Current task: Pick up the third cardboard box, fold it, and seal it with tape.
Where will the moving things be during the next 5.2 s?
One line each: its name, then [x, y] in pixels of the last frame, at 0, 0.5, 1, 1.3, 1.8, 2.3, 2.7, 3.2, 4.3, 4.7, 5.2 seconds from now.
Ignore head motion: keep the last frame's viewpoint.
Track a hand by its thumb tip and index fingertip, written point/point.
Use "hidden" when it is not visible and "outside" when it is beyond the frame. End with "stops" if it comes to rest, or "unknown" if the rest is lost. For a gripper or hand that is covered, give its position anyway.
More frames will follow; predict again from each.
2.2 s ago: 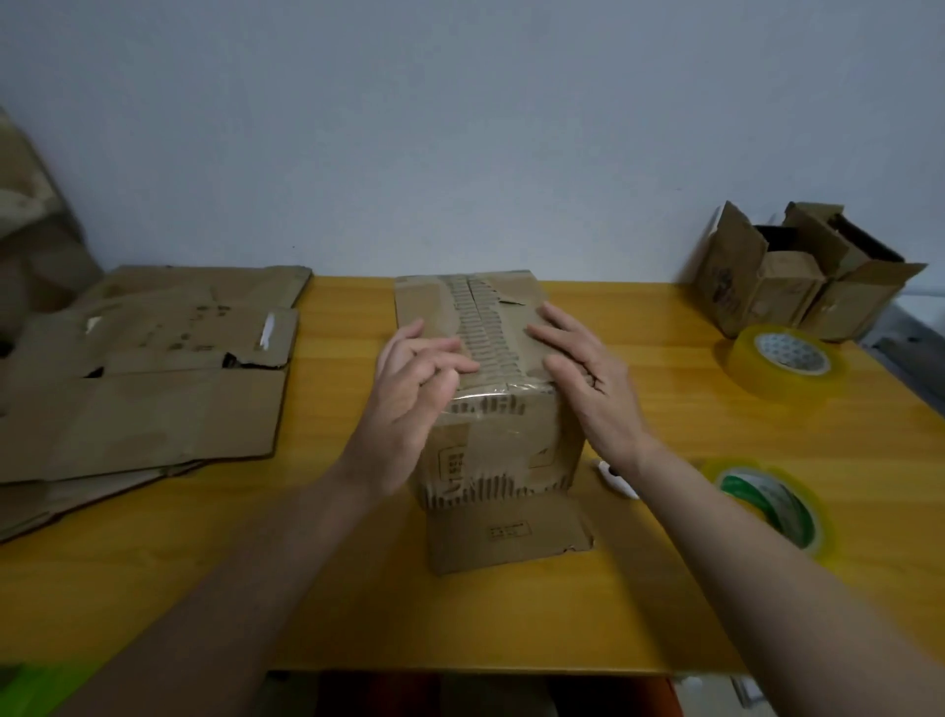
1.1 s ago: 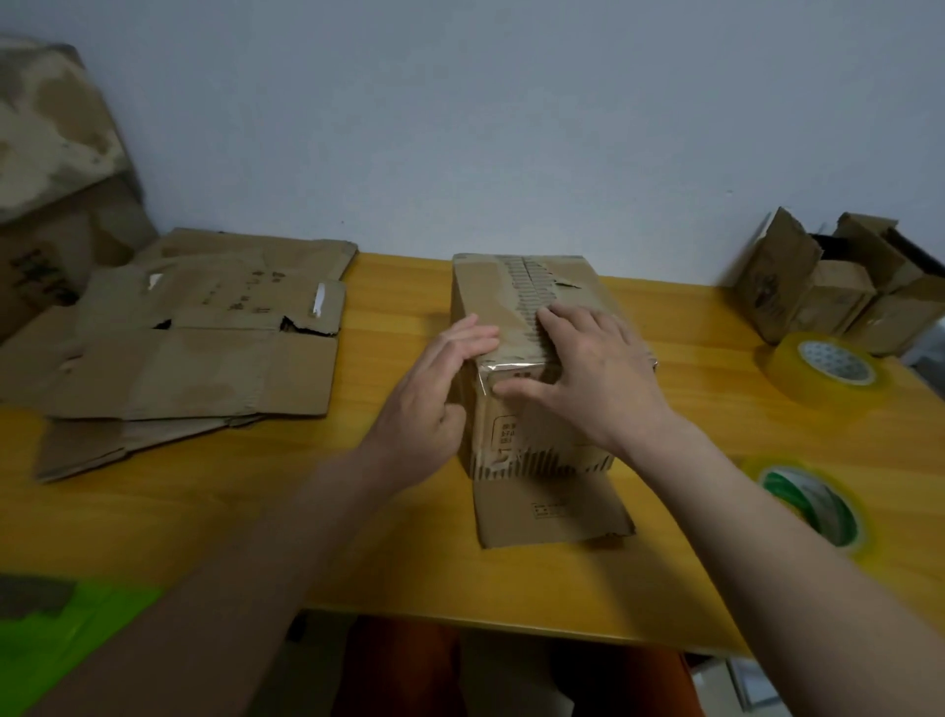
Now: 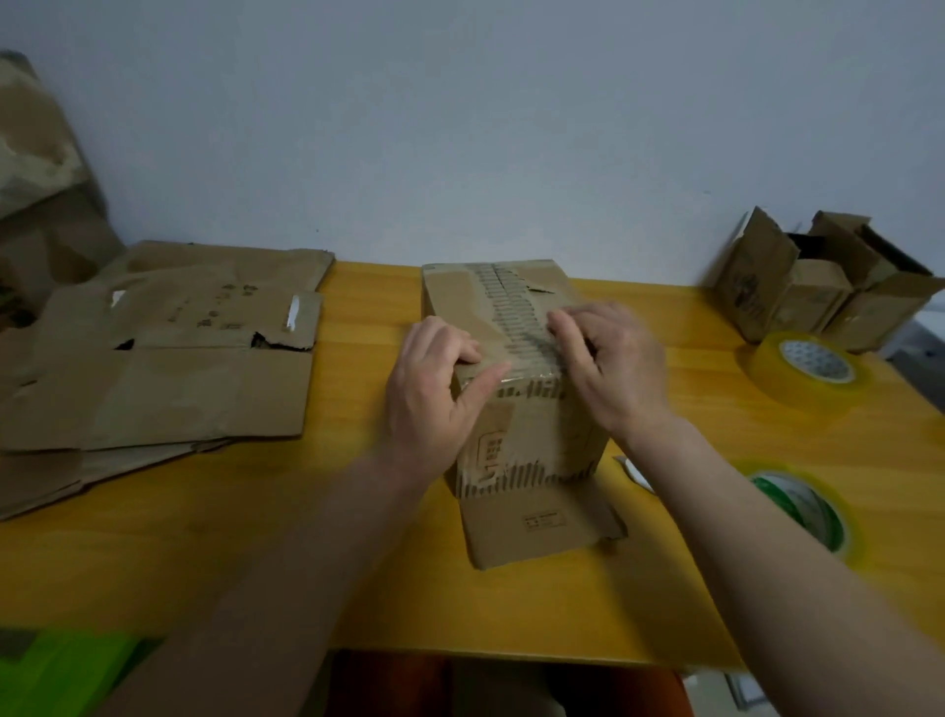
cardboard box with red print: [512, 384] [513, 374] [477, 384] [478, 382] [479, 394] [484, 401] [482, 406] [496, 398] [504, 322] [528, 339] [561, 336]
left hand: [504, 351]/[471, 360] [489, 353]/[485, 338] [508, 307]/[465, 299] [521, 346]/[503, 290] [530, 375]/[497, 338] [537, 381]/[504, 340] [532, 366]/[501, 330] [468, 346]/[453, 269] [446, 352]/[419, 312] [484, 389]/[421, 346] [558, 301]/[479, 234]
right hand: [551, 311]/[551, 330] [596, 314]/[572, 315] [519, 369]/[519, 324] [582, 341]/[550, 313] [461, 275]/[453, 257] [517, 263]/[502, 270] [542, 269]/[543, 303] [508, 270]/[498, 257] [608, 321]/[592, 319] [609, 370]/[625, 351] [625, 316]/[648, 264]

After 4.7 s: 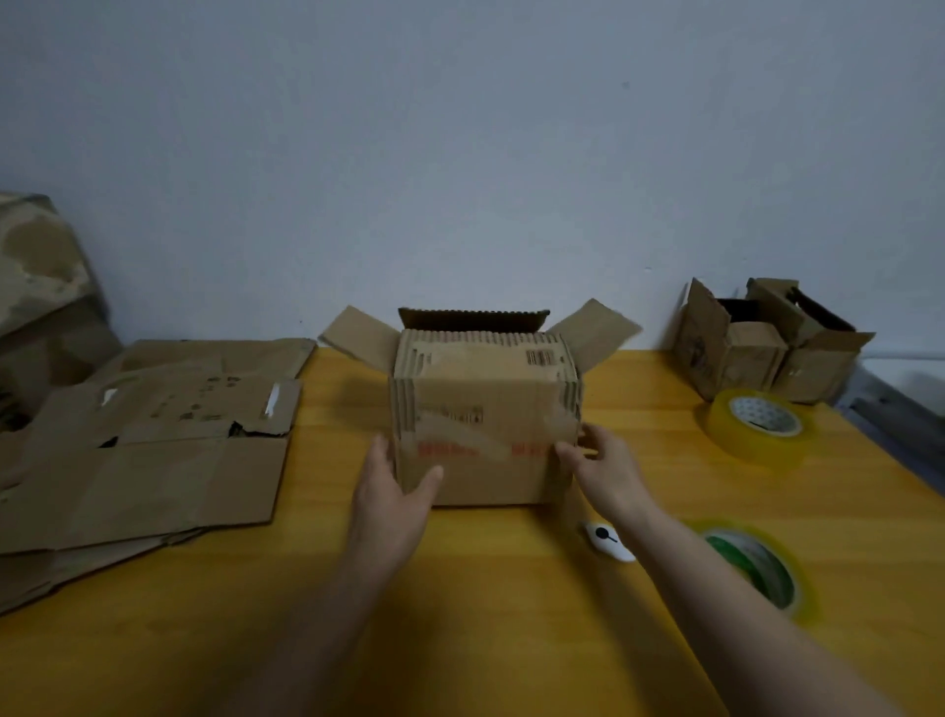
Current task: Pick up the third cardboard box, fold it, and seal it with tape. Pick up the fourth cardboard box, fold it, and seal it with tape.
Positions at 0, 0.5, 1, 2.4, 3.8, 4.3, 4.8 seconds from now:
cardboard box with red print: [484, 414] [510, 411] [609, 369] [641, 333] stops
cardboard box with black characters and white strip: [151, 446] [151, 446] [151, 446] [155, 445] [355, 362] [449, 375] [487, 391]
left hand: [438, 466]/[381, 428] [495, 381]/[424, 328] [604, 378]/[576, 299] [235, 510]/[203, 466] [296, 439]/[292, 433] [414, 455]/[398, 412] [480, 529]/[451, 404]
right hand: [557, 440]/[574, 420] [562, 390]/[578, 342] [659, 370]/[662, 319] [349, 487]/[332, 453] [425, 392]/[467, 364] [518, 312]/[507, 308] [527, 345]/[522, 323]

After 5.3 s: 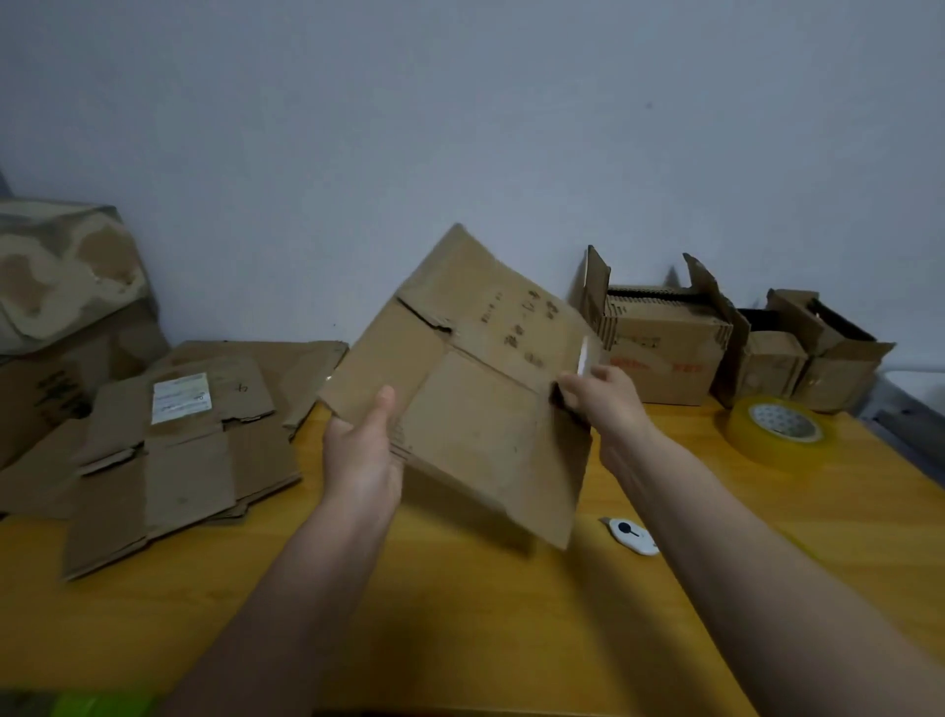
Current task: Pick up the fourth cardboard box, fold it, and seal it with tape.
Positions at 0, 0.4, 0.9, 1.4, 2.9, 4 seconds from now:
cardboard box with black characters and white strip: [470, 377] [497, 396] [493, 387] [492, 407] [481, 463] [484, 474]
left hand: [386, 391]/[382, 388] [390, 441]/[364, 469] [469, 302]/[446, 308] [385, 322]/[400, 343] [423, 425]/[397, 365] [475, 450]/[437, 401]
right hand: [560, 368]/[579, 369] [568, 375]/[560, 363] [523, 349]/[524, 340] [581, 328]/[562, 302] [548, 433]/[527, 419] [487, 392]/[498, 341]

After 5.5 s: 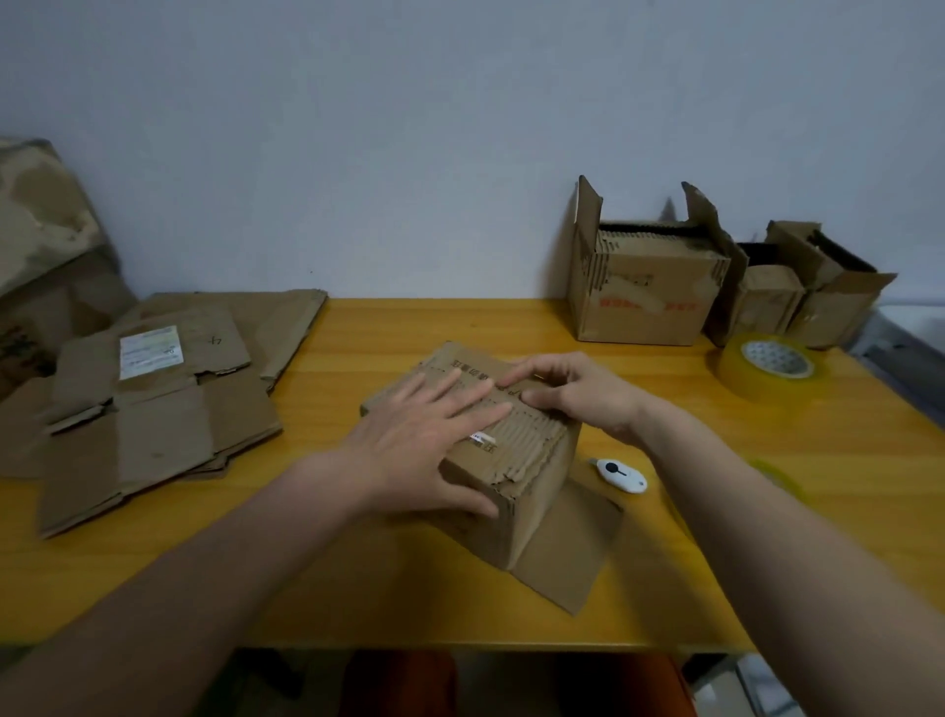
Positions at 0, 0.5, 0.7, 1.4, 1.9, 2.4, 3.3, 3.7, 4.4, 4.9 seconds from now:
cardboard box with black characters and white strip: [487, 461] [510, 427] [513, 422] [529, 439] [529, 439] [529, 439] [529, 439] [525, 435] [532, 432] [540, 431]
yellow tape roll with green core: [768, 485] [768, 485] [763, 524] [658, 359] [564, 352] [549, 308] [514, 328] [526, 332] [580, 334] [600, 335]
left hand: [507, 512]/[517, 392] [609, 454]/[562, 369] [620, 444]/[570, 367] [534, 355]/[529, 307] [501, 340]/[502, 348] [468, 336]/[482, 346] [395, 368]/[410, 390] [435, 376]/[406, 368] [526, 441]/[472, 343] [554, 455]/[486, 339]
right hand: [522, 395]/[497, 387] [669, 376]/[658, 363] [689, 495]/[716, 490] [640, 362]/[618, 333] [569, 398]/[558, 325] [557, 330]/[565, 311] [551, 318]/[555, 307] [563, 331]/[564, 316] [605, 318]/[618, 294] [614, 339]/[618, 326]

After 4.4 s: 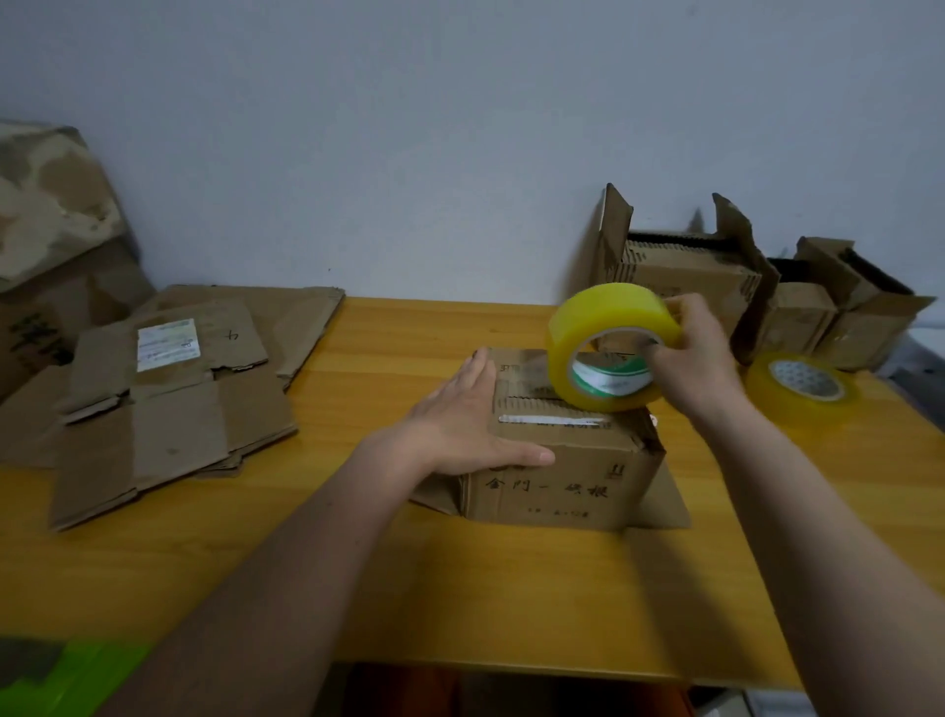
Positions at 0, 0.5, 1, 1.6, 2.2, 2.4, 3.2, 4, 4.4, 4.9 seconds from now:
cardboard box with black characters and white strip: [555, 446] [564, 446] [563, 443] [573, 437] [507, 388] [515, 385] [523, 385] [532, 382] stops
yellow tape roll with green core: [614, 349] [630, 350] [656, 345] [702, 403] [553, 458] [545, 467] [542, 501] stops
small white box cutter: [657, 425] [657, 425] [657, 425] [657, 425] [657, 425] [657, 425] [623, 410] [563, 385] [554, 406] [609, 424]
left hand: [552, 457]/[497, 352] [580, 472]/[511, 348] [581, 463]/[515, 347] [586, 467]/[520, 350] [495, 415]/[544, 356] [485, 408]/[537, 355] [542, 432]/[537, 351] [523, 413]/[446, 380] [529, 432]/[523, 433] [527, 430]/[526, 427]
right hand: [638, 333]/[652, 309] [645, 355]/[650, 341] [683, 347]/[688, 326] [735, 403]/[737, 385] [571, 469]/[557, 461] [546, 471]/[561, 486] [617, 408]/[616, 387] [563, 394]/[537, 369] [554, 418]/[546, 403] [605, 432]/[598, 415]

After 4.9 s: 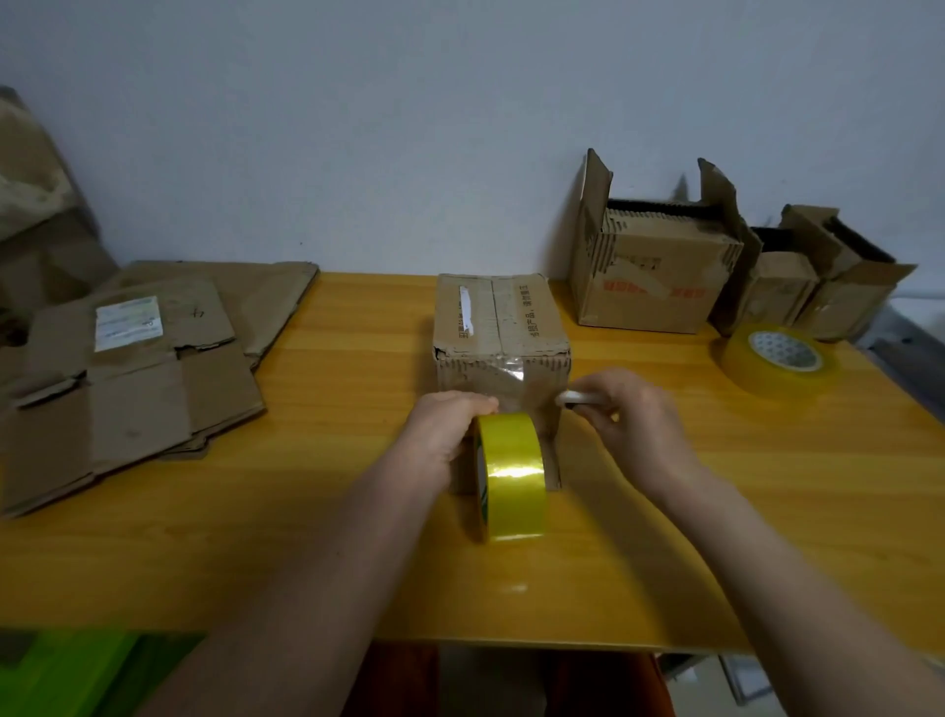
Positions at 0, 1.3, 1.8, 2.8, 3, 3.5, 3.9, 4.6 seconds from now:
cardboard box with black characters and white strip: [501, 359] [501, 359] [501, 359] [501, 359] [501, 359] [516, 361] [511, 364] [491, 403]
yellow tape roll with green core: [509, 476] [516, 491] [535, 492] [538, 483] [542, 485] [675, 461] [722, 473] [722, 473]
small white box cutter: [580, 398] hidden hidden hidden hidden [613, 451] [613, 451] hidden
left hand: [499, 406]/[498, 403] [502, 415]/[496, 415] [528, 431]/[499, 371] [523, 417]/[517, 419] [530, 417]/[526, 418] [527, 365]/[531, 337] [496, 392]/[475, 328] [496, 423]/[457, 365]
right hand: [578, 406]/[570, 389] [505, 404]/[519, 425] [530, 413]/[553, 421] [551, 402]/[572, 328] [546, 415]/[542, 415] [655, 474]/[678, 404] [542, 376]/[555, 315] [509, 425]/[528, 332]

